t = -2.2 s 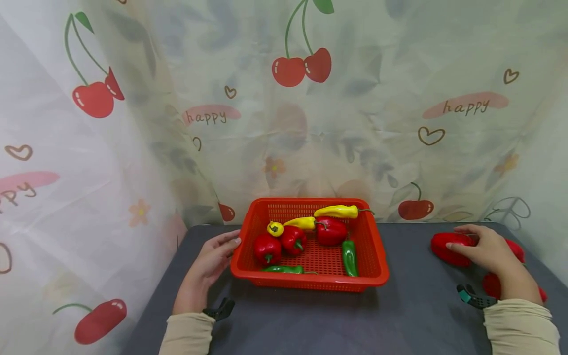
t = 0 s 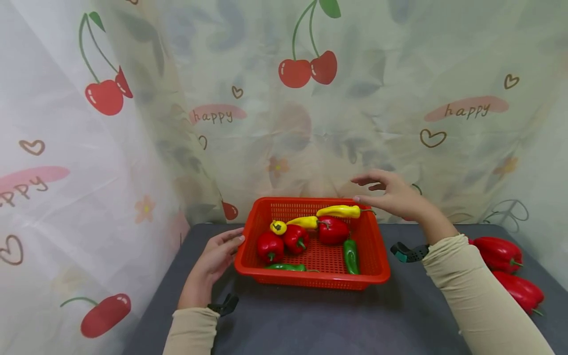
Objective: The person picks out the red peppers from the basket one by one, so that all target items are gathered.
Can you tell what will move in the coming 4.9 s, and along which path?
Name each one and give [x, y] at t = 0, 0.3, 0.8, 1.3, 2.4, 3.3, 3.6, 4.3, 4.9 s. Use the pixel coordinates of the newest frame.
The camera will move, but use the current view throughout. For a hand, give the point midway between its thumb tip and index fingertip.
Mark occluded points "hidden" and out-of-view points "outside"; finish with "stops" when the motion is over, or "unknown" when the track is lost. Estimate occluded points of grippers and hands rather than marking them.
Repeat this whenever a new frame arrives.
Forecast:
small red bell pepper: [296, 240] [296, 240] [296, 240] [296, 240] [295, 241] [296, 245] [296, 246] [297, 246] [305, 247]
right hand: [350, 191] [328, 195] [302, 214] [291, 225] [293, 232] [297, 237] [297, 238] [299, 241] [304, 238]

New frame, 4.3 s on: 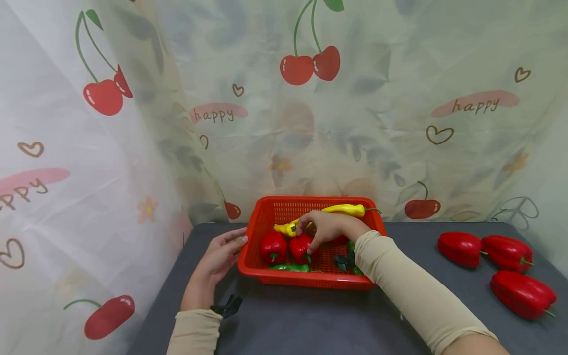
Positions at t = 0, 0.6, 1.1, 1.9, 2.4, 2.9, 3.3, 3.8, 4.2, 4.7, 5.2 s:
small red bell pepper: [301, 247] [308, 247] [317, 241] [344, 215] [384, 198] [402, 205] [404, 218] [401, 228] [400, 232] stops
right hand: [303, 241] [307, 238] [315, 234] [345, 209] [388, 193] [405, 201] [406, 212] [400, 220] [398, 224] stops

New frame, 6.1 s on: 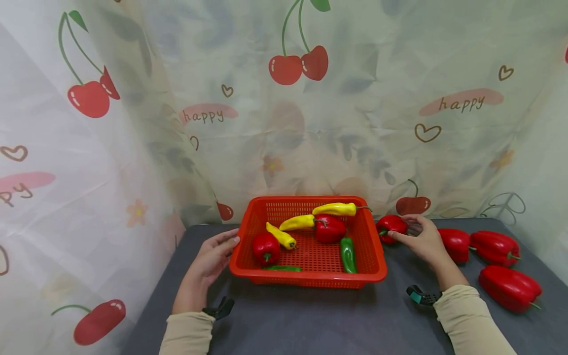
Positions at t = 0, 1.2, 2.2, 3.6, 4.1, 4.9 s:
right hand: [392, 222] [374, 196] [314, 202] [313, 224] [316, 230] [317, 233]

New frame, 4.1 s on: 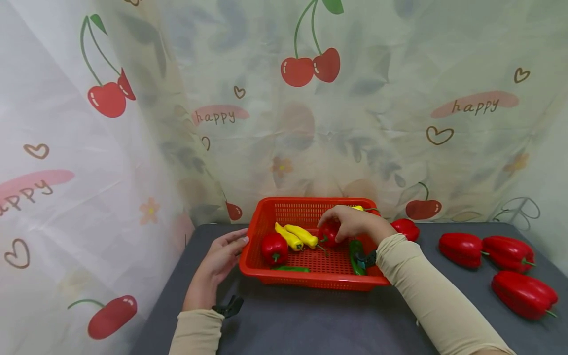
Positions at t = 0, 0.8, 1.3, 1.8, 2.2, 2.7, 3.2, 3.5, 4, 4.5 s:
red bell pepper: [333, 234] [335, 237] [333, 237] [330, 232] [330, 224] [361, 223] [400, 225] [418, 236] [453, 248] [460, 260]
right hand: [325, 231] [325, 234] [323, 230] [322, 224] [326, 220] [363, 218] [407, 221] [423, 228] [449, 236] [450, 250]

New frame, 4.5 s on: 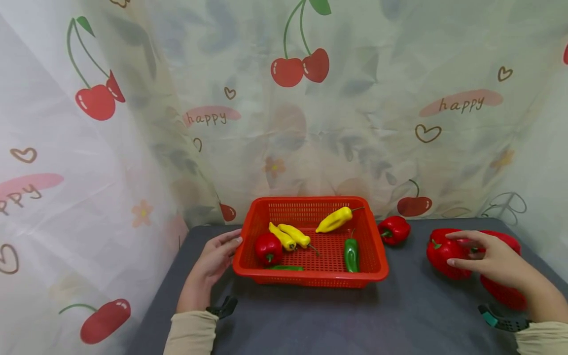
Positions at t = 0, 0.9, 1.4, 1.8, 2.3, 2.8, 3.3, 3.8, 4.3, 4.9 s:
red bell pepper: [449, 255] [451, 266] stops

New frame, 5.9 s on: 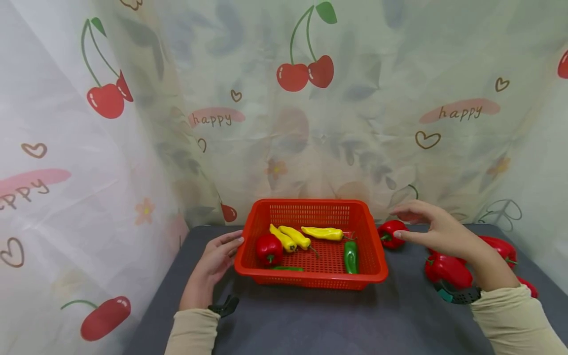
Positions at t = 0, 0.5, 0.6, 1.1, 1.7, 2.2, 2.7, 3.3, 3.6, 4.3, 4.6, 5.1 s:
round red bell pepper: [269, 249] [269, 249] [269, 249] [269, 249] [269, 249] [269, 249] [270, 249] [269, 249] [269, 250] [286, 222] [305, 209] [343, 201]
right hand: [387, 223] [350, 216] [343, 215] [311, 219] [290, 227] [275, 233] [272, 237] [270, 242] [269, 243] [286, 220] [304, 210] [343, 202]

